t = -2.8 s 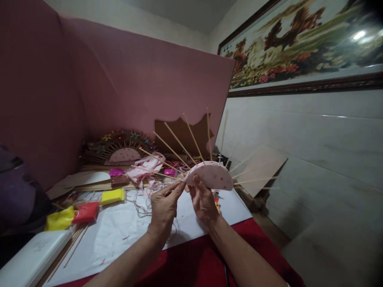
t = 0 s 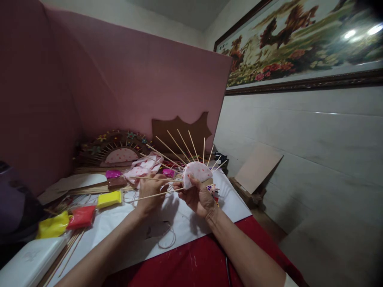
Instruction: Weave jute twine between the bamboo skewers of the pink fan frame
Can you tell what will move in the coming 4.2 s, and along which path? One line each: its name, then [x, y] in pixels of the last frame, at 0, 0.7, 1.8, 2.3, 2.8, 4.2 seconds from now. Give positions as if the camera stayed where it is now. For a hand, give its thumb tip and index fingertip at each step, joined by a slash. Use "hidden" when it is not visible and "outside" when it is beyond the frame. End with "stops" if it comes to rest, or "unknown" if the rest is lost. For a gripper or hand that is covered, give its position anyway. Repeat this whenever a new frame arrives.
pink fan frame with bamboo skewers: [197, 173] [194, 175] [190, 177] [193, 175] stops
jute twine: [168, 199] [161, 217] [156, 214] [149, 206] [137, 208] [143, 199]
left hand: [170, 184]/[174, 182] [184, 186]/[183, 187] [174, 185]/[172, 189] [154, 178]/[148, 182] [148, 181]/[142, 183] [153, 172]/[149, 176]
right hand: [189, 176]/[181, 180] [189, 176]/[183, 181] [185, 184]/[181, 183] [188, 182]/[188, 178] [186, 182]/[189, 179] [186, 189]/[185, 181]

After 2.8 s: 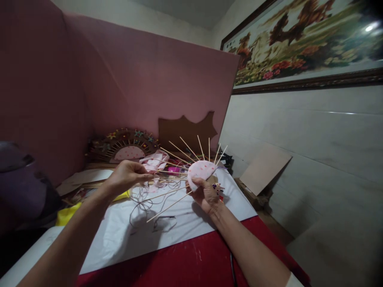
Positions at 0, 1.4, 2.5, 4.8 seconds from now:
pink fan frame with bamboo skewers: [200, 172] [199, 173] [197, 175] [212, 167]
jute twine: [145, 202] [151, 194] [154, 187] [161, 189]
left hand: [156, 177]/[150, 179] [160, 168]/[156, 172] [155, 157]/[152, 158] [125, 163]/[128, 153]
right hand: [192, 179]/[194, 176] [192, 186]/[191, 178] [194, 191]/[188, 184] [203, 177]/[204, 171]

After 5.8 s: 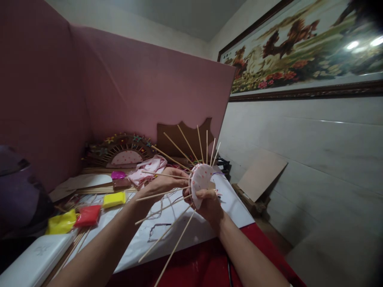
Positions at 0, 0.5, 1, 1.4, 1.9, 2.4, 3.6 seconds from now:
pink fan frame with bamboo skewers: [200, 180] [199, 184] [198, 186] [196, 187] [194, 187] [195, 183] [195, 187]
left hand: [192, 184]/[191, 186] [187, 177]/[185, 175] [187, 181]/[187, 178] [184, 178]/[186, 179] [185, 177]/[183, 181] [187, 177]/[187, 180] [187, 178]/[184, 180]
right hand: [197, 195]/[190, 186] [196, 200]/[187, 190] [197, 195]/[188, 199] [194, 200]/[184, 200] [189, 205]/[183, 205] [192, 189]/[186, 187] [192, 188]/[184, 185]

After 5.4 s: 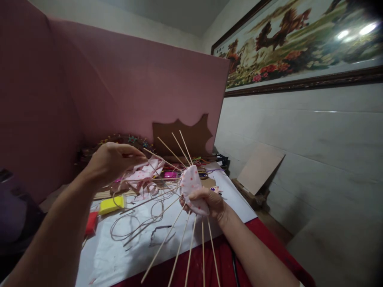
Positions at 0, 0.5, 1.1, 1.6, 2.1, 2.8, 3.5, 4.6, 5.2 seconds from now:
right hand: [190, 198]/[182, 196] [193, 197]/[182, 191] [193, 187]/[190, 181] [194, 189]/[188, 184] [192, 188]/[189, 189] [195, 188]/[191, 190] [196, 185]/[191, 184] stops

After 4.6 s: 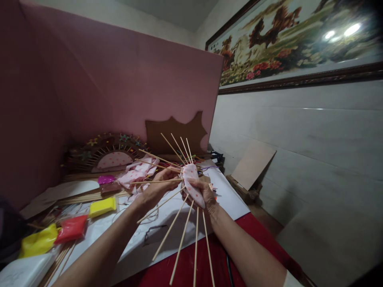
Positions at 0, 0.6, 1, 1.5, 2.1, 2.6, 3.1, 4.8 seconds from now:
pink fan frame with bamboo skewers: [192, 183] [191, 184] [189, 185] [186, 192] [184, 193] [181, 199] [192, 190] hidden
jute twine: [151, 213] [151, 211] [149, 210] [139, 207] [148, 198] [151, 200] [150, 188] hidden
left hand: [183, 181]/[183, 174] [181, 184]/[186, 174] [176, 176]/[179, 174] [168, 171]/[164, 174] [143, 162]/[135, 161] [160, 148]/[153, 149] [149, 153]/[142, 156] unknown
right hand: [190, 181]/[184, 180] [188, 183]/[184, 182] [187, 187]/[183, 186] [185, 199]/[177, 190] [183, 201]/[178, 194] [178, 208]/[174, 200] [191, 199]/[182, 190] unknown

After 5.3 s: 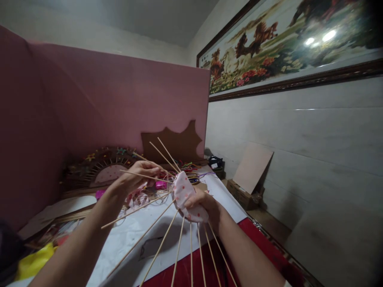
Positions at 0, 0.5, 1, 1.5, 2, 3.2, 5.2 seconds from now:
pink fan frame with bamboo skewers: [187, 198] [183, 199] [183, 197] [182, 202] [182, 206] [184, 226] [188, 220]
jute twine: [144, 197] [134, 193] [123, 199] [125, 202] [124, 204] [152, 192] [135, 202]
left hand: [164, 173]/[165, 174] [173, 187]/[176, 187] [174, 187]/[175, 187] [176, 187]/[180, 179] [179, 188]/[182, 183] [166, 183]/[165, 184] [175, 196]/[174, 200]
right hand: [186, 207]/[176, 196] [182, 203]/[176, 197] [181, 195]/[176, 192] [182, 183]/[178, 189] [183, 182]/[177, 189] [172, 200]/[173, 207] [179, 185]/[177, 198]

